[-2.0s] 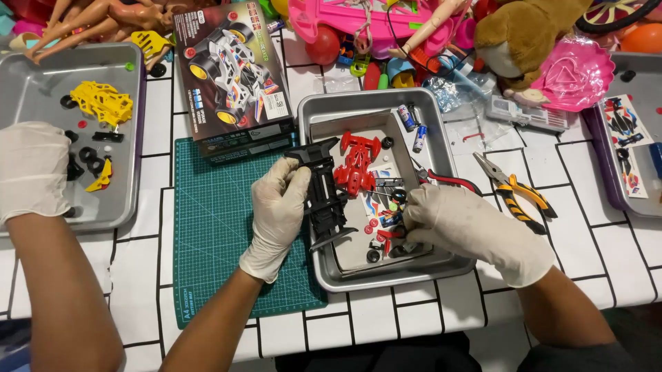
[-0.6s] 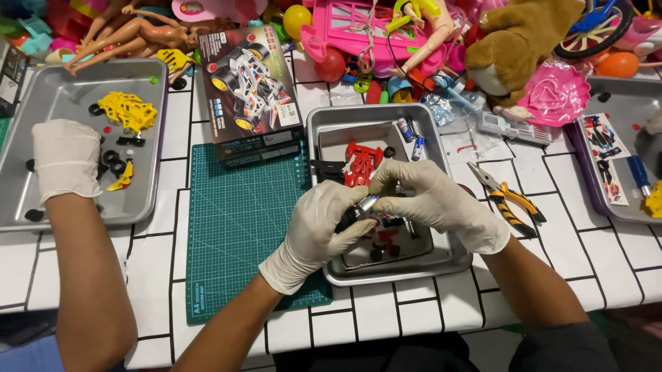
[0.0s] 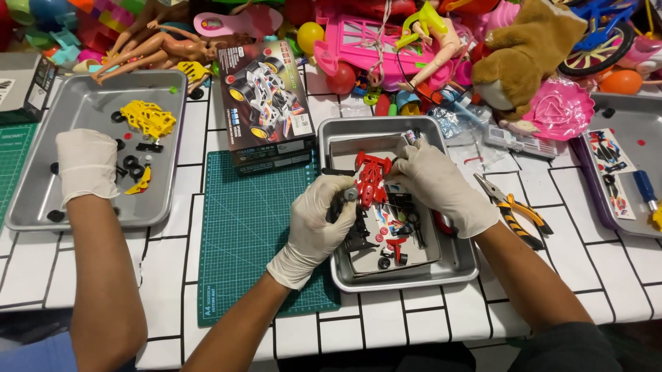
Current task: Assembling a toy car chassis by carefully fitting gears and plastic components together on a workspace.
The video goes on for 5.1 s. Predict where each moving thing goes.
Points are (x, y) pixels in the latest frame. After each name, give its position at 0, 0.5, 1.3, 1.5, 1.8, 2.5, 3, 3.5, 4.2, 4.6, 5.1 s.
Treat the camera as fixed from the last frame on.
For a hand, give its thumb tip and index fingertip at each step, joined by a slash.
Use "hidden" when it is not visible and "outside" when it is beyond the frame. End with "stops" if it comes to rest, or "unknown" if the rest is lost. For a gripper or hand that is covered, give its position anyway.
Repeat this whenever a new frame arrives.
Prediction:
small silver electric motor: (351, 194) (355, 194) (350, 189) (347, 186) (349, 188) (349, 187) (353, 192) (356, 192) (360, 196) (363, 197) (364, 200)
left hand: (353, 195)/(355, 183) (358, 195)/(359, 186) (359, 194)/(349, 181) (357, 193)/(345, 178) (357, 194)/(345, 179) (360, 194)/(351, 174) (356, 195)/(356, 179) (357, 196)/(357, 178) (361, 202)/(360, 181) (357, 203)/(359, 193) (354, 200)/(359, 198)
right hand: (397, 178)/(396, 172) (404, 172)/(402, 171) (371, 182)/(370, 177) (369, 185)/(370, 181) (364, 190)/(364, 184) (360, 192)/(356, 185) (359, 194)/(352, 182) (363, 195)/(352, 185) (371, 194)/(361, 198) stops

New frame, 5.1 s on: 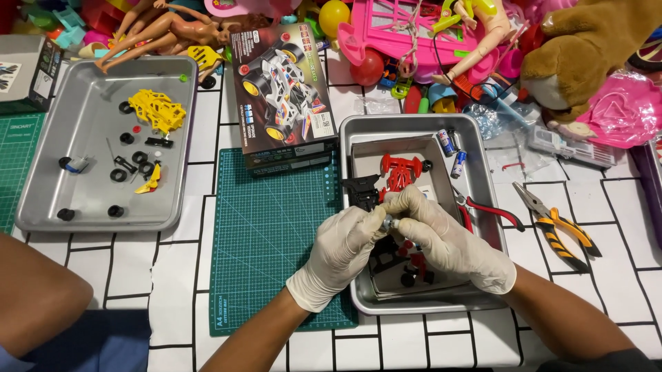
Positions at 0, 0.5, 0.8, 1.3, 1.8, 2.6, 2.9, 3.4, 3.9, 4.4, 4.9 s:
small silver electric motor: (388, 222) (389, 225) (389, 226) (388, 226) (388, 222) (379, 218) (389, 230) (390, 231) (375, 252) (374, 261) (373, 261)
tiny white pinion gear: hidden hidden hidden hidden hidden (385, 224) (383, 235) (382, 252) (380, 269) (379, 278) (378, 276)
left hand: (376, 221)/(382, 222) (377, 223)/(384, 227) (378, 224)/(383, 231) (376, 224)/(384, 224) (385, 225)/(386, 210) (378, 223)/(380, 206) (390, 227)/(387, 219) (382, 226)/(383, 217) (412, 303)/(397, 198) (419, 294)/(400, 229) (416, 288)/(398, 227)
right hand: (397, 221)/(385, 221) (401, 222)/(389, 221) (399, 223)/(388, 223) (400, 225)/(388, 223) (395, 221)/(385, 216) (392, 228)/(382, 186) (395, 232)/(362, 216) (394, 235)/(373, 237) (356, 268)/(355, 241) (364, 285)/(359, 249) (372, 283)/(370, 253)

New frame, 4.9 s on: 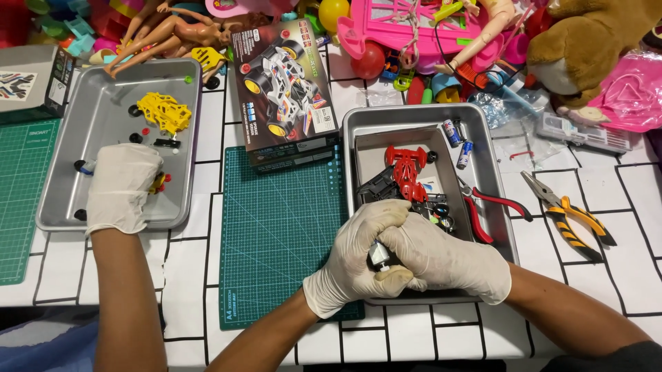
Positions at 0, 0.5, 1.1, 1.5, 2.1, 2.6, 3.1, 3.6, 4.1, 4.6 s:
small silver electric motor: (379, 253) (399, 211) (385, 217) (390, 220) (432, 180) (412, 188) (410, 180) stops
tiny white pinion gear: (384, 269) (403, 230) (388, 227) (388, 230) (418, 191) (396, 190) (393, 183) (393, 186) (392, 187) hidden
left hand: (420, 278)/(402, 219) (400, 240)/(382, 194) (386, 222)/(384, 202) (392, 230)/(393, 204) (427, 198)/(426, 191) (398, 190)/(396, 185) (392, 188)/(390, 182) (392, 190)/(394, 183) (393, 187)/(393, 182) (396, 186)/(395, 189)
right hand: (379, 276)/(376, 247) (397, 240)/(381, 195) (392, 241)/(375, 195) (382, 237)/(379, 209) (421, 181)/(430, 159) (402, 199)/(404, 176) (404, 191)/(405, 169) stops

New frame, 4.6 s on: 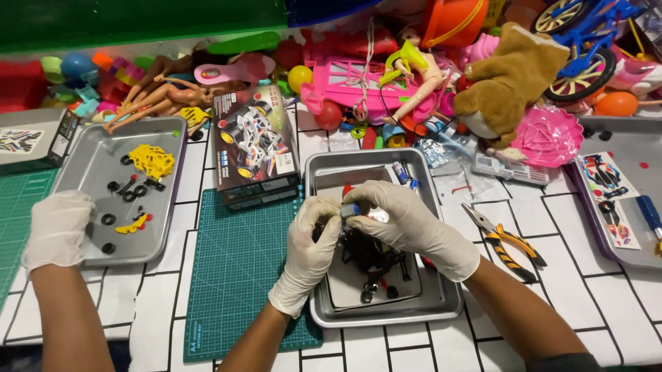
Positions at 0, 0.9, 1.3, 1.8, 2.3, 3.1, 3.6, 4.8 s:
black toy car chassis: (364, 246) (364, 246) (364, 246) (364, 246) (364, 246) (356, 238) (358, 244) (301, 214)
small silver electric motor: (350, 210) (342, 225) (345, 227) hidden hidden (374, 194) (369, 205) (357, 217)
left hand: (339, 214)/(338, 216) (319, 217)/(355, 211) (334, 213)/(363, 213) (334, 224)/(357, 224) (335, 222)/(357, 222) (328, 217)/(318, 202) (339, 230)/(330, 214) (287, 192)/(270, 179)
right hand: (346, 220)/(343, 202) (337, 235)/(329, 215) (339, 234)/(334, 218) (334, 233)/(332, 218) (334, 232)/(332, 220) (374, 204)/(365, 189) (367, 215)/(361, 198) (361, 225)/(356, 219)

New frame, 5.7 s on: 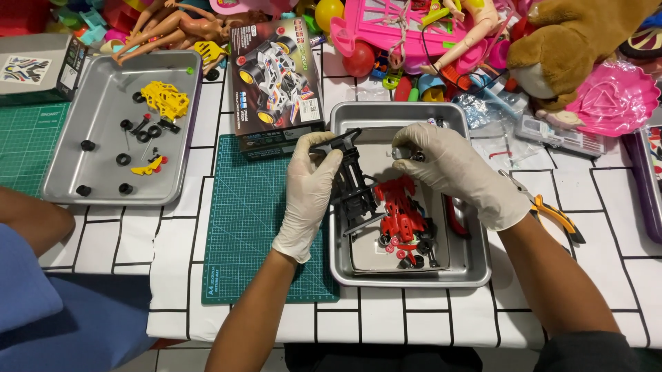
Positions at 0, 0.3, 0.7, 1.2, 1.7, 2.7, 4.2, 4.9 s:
black toy car chassis: (351, 183) (357, 187) (358, 193) (345, 180) (353, 180) (299, 153) (370, 145) (373, 190)
small silver electric motor: (402, 153) (402, 150) (386, 164) (395, 163) (410, 142) (394, 145) hidden hidden
red toy car body shell: (399, 210) (399, 210) (399, 210) (399, 210) (399, 210) (391, 171) (396, 190) (396, 190)
tiny white pinion gear: (390, 154) (389, 157) (388, 160) (386, 164) (398, 142) (384, 144) hidden hidden
left hand: (342, 155)/(333, 139) (348, 157)/(340, 140) (348, 164)/(342, 147) (325, 147)/(322, 130) (336, 161)/(327, 131) (273, 137)/(262, 117) (343, 156)/(340, 140) (367, 197)/(370, 134)
right hand: (395, 160)/(394, 145) (395, 162)/(394, 145) (394, 176)/(389, 160) (397, 170)/(394, 157) (406, 155)/(402, 134) (398, 197)/(390, 188) (403, 132)/(406, 131) (397, 179)/(411, 185)

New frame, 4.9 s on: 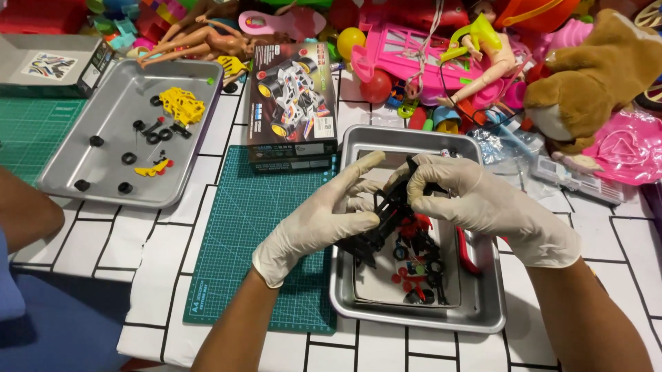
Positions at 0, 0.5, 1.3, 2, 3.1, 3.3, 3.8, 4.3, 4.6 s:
left hand: (377, 218)/(383, 155) (373, 200)/(395, 176) (383, 190)/(386, 186) (373, 197)/(382, 151) (372, 198)/(362, 155) (372, 197)/(362, 158) (372, 198)/(361, 149) (374, 199)/(365, 154) (371, 195)/(364, 158)
right hand: (409, 203)/(423, 211) (422, 163)/(422, 163) (397, 191)/(389, 180) (403, 177)/(399, 172) (386, 174)/(386, 177) (389, 172)/(386, 176) (388, 174)/(385, 177) (386, 172)/(384, 173) (387, 177)/(385, 179)

